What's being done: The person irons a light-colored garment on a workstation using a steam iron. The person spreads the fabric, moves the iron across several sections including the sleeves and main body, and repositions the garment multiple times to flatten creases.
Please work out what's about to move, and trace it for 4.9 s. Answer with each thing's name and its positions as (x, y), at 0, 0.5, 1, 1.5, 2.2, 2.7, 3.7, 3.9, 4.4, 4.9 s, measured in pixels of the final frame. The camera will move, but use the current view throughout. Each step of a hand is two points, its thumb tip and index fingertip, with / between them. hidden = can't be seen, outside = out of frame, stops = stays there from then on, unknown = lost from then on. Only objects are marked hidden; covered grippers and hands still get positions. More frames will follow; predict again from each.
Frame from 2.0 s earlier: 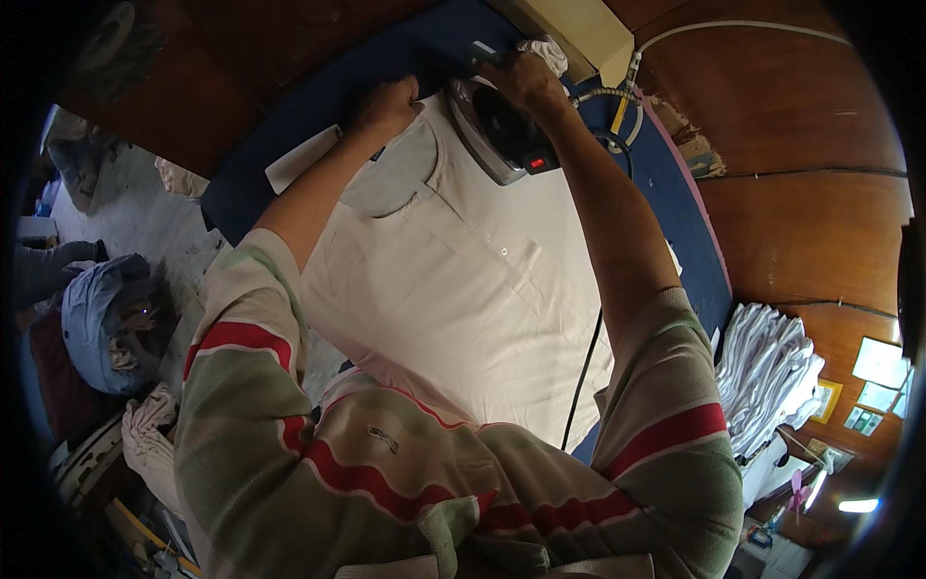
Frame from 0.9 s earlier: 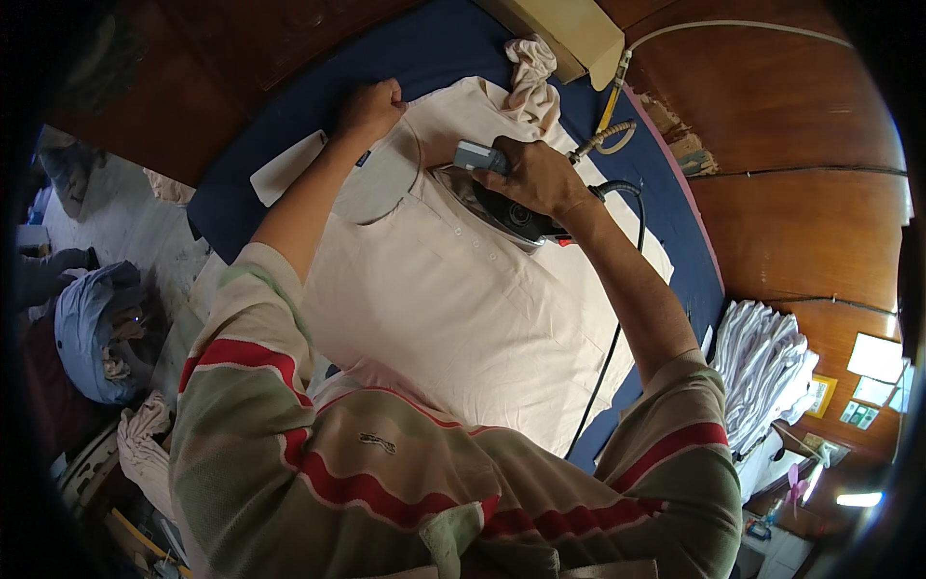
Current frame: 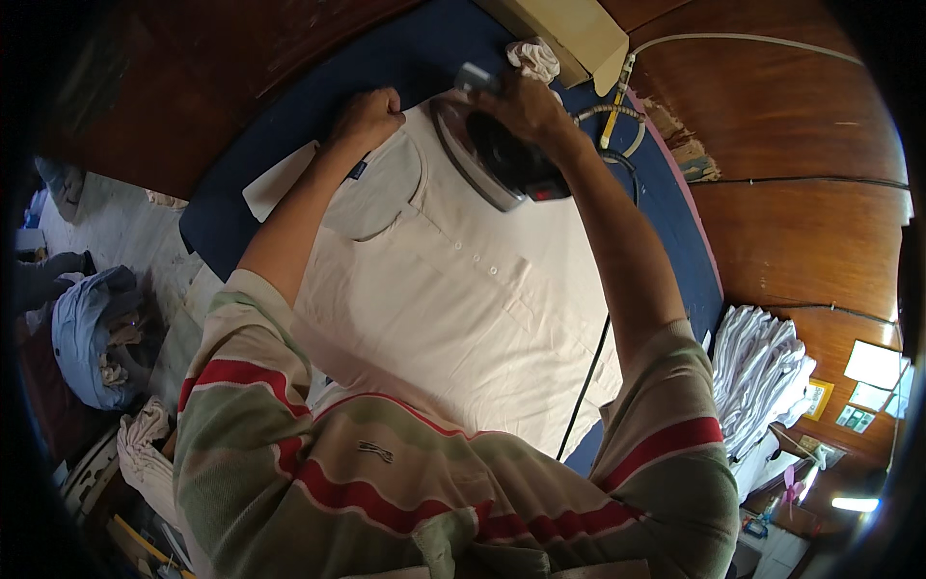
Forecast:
steam iron: (496, 148) (504, 136) (506, 198) (501, 218) (646, 336) (620, 308) (452, 143) (443, 176) (398, 200) (474, 175)
left hand: (397, 116)/(392, 110) (396, 115)/(391, 111) (392, 113)/(388, 110) (386, 104)/(379, 100) (371, 90)/(365, 87) (390, 98)/(384, 95) (306, 225)/(298, 232) stops
right hand: (477, 93)/(501, 90) (479, 75)/(502, 80) (479, 163)/(499, 147) (478, 209)/(485, 178) (651, 317)/(657, 307) (628, 287)/(636, 275) (418, 103)/(436, 82) (422, 161)/(423, 126) (377, 199)/(373, 163) (456, 152)/(466, 123)

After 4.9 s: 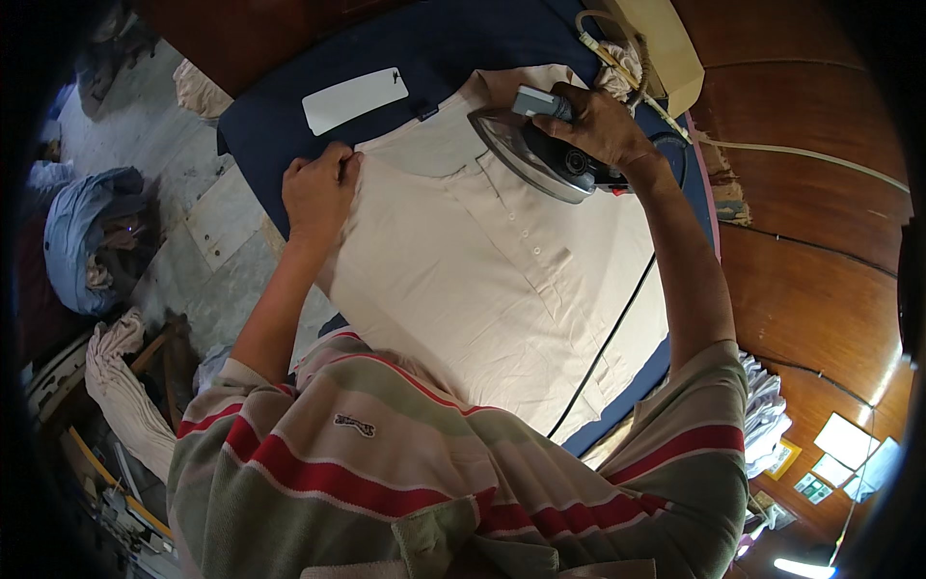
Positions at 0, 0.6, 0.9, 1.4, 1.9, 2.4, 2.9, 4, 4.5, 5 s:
steam iron: (546, 149) (536, 119) (516, 127) (556, 163) (564, 140) (581, 218) (575, 141) (428, 265) (386, 248) (467, 358)
left hand: (356, 156)/(346, 160) (355, 157)/(345, 161) (353, 158)/(344, 162) (353, 156)/(343, 161) (348, 159)/(338, 163) (350, 157)/(339, 161) (349, 157)/(338, 161) (316, 226)/(293, 212) (309, 232)/(309, 238) (324, 212)/(318, 198)
right hand: (537, 122)/(548, 99) (520, 73)/(542, 61) (495, 85)/(515, 65) (545, 130)/(555, 116) (552, 96)/(571, 89) (575, 220)/(581, 189) (572, 80)/(592, 84) (405, 233)/(441, 199) (333, 203)/(383, 174) (449, 335)/(489, 313)

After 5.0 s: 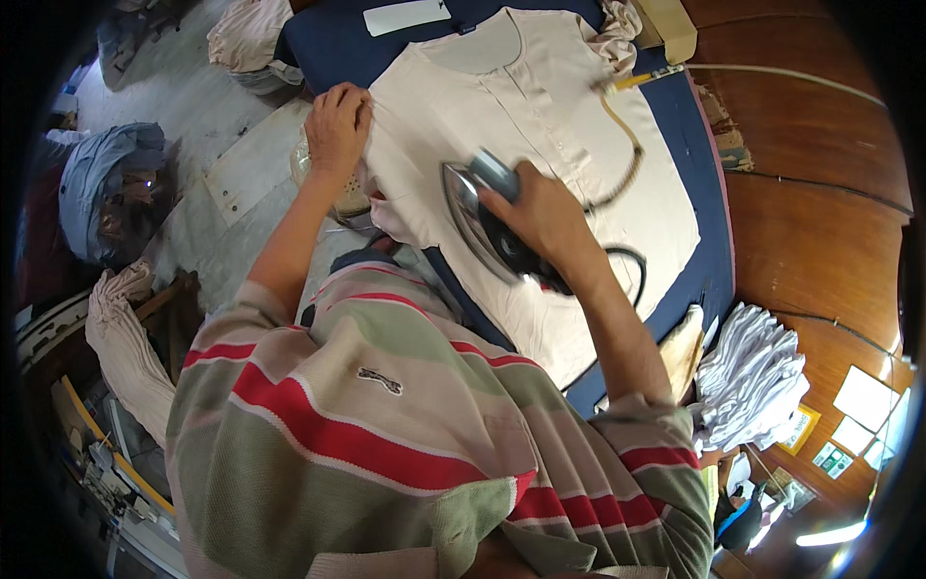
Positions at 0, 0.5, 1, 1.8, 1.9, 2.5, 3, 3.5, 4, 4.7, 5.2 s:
steam iron: (499, 227) (519, 203) (476, 136) (462, 100) (461, 89) (428, 120) (436, 125) (422, 131) (506, 144) (515, 164) (603, 162)
cream buttoned shirt: (535, 181) (543, 179) (543, 179) (536, 174) (535, 176) (533, 176) (532, 174) (531, 171) (540, 160) stops
left hand: (367, 106)/(363, 93) (407, 82)/(412, 52) (406, 81)/(411, 53) (404, 50)/(403, 45) (399, 54)/(394, 50) (365, 113)/(357, 114) (360, 108)/(352, 112) (353, 112)/(348, 115) (423, 88)/(429, 62) (414, 84)/(415, 52) (497, 99)/(511, 83)
right hand: (483, 195)/(520, 186) (521, 159)/(546, 157) (464, 84)/(500, 88) (450, 35)/(486, 48) (447, 30)/(482, 41) (402, 69)/(439, 61) (414, 76)/(452, 70) (401, 100)/(427, 82) (509, 99)/(536, 99) (529, 125)/(551, 126) (606, 110)/(621, 130)

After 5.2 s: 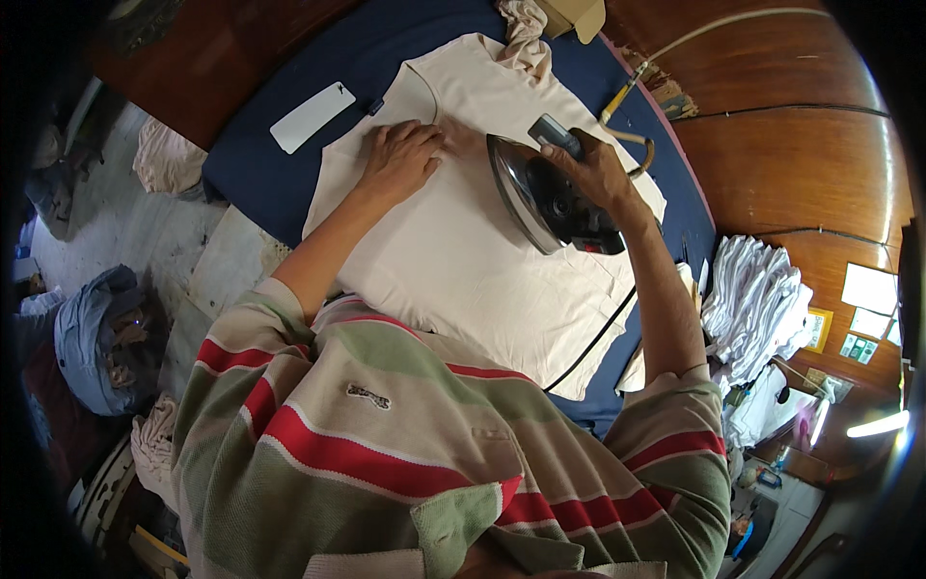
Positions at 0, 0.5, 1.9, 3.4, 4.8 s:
steam iron: (551, 197) (516, 151) (503, 134) (495, 139) (559, 260)
left hand: (431, 160)/(439, 136) (467, 223)/(479, 202) (529, 262)/(538, 227) (529, 259)/(541, 228) (450, 156)/(460, 120)
right hand: (539, 149)/(559, 152) (494, 126)/(506, 111) (494, 113)/(501, 99) (484, 122)/(485, 100) (557, 233)/(570, 232)

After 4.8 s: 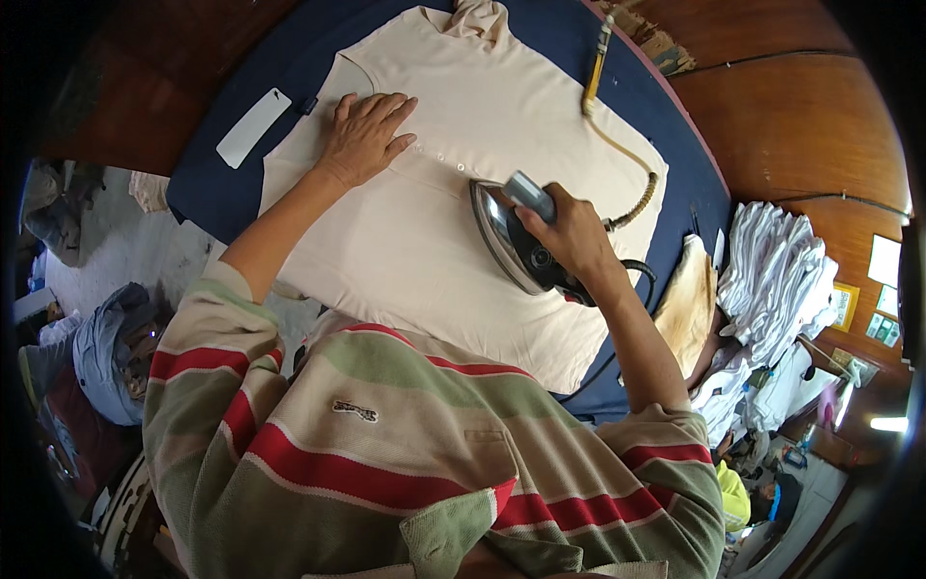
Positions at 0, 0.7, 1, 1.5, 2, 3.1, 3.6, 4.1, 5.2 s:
steam iron: (528, 243) (510, 242) (472, 231) (459, 230) (473, 245) (594, 324) (618, 274) (611, 280) (606, 252)
left hand: (404, 140)/(411, 100) (388, 140)/(393, 97) (383, 133)/(390, 98) unknown
right hand: (520, 213)/(542, 209) (512, 214)/(533, 189) (470, 202)/(492, 186) (458, 196)/(485, 188) (477, 208)/(505, 201) (612, 310)/(622, 288) (624, 256)/(631, 236) (621, 268)/(625, 247) (608, 235)/(616, 225)

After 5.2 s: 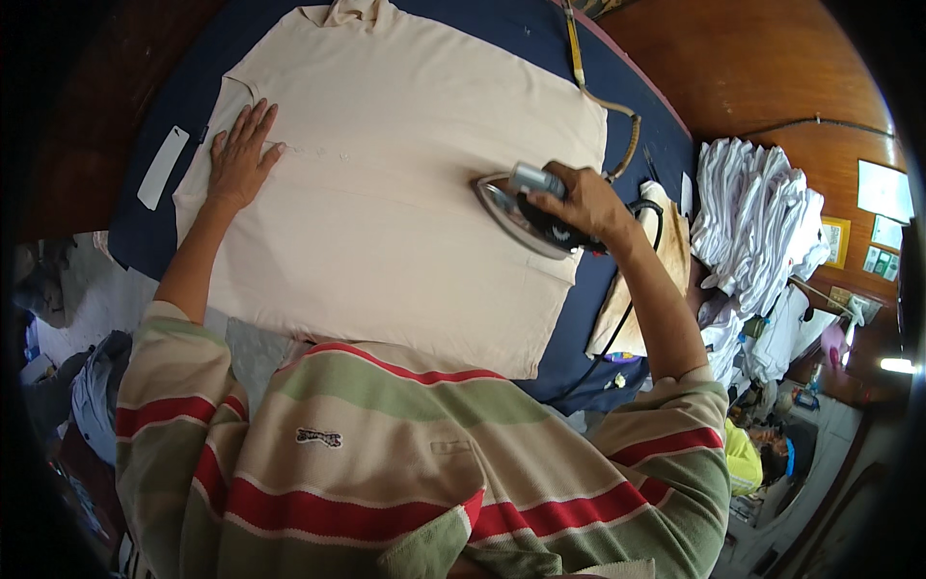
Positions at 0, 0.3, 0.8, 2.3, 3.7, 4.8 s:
steam iron: (534, 214) (538, 205) (542, 196) (558, 249) (545, 193) (548, 229)
right hand: (529, 194)/(545, 182) (536, 173)/(549, 167) (534, 165)/(546, 157) (566, 248)/(579, 236) (534, 171)/(546, 159) (549, 221)/(561, 208)

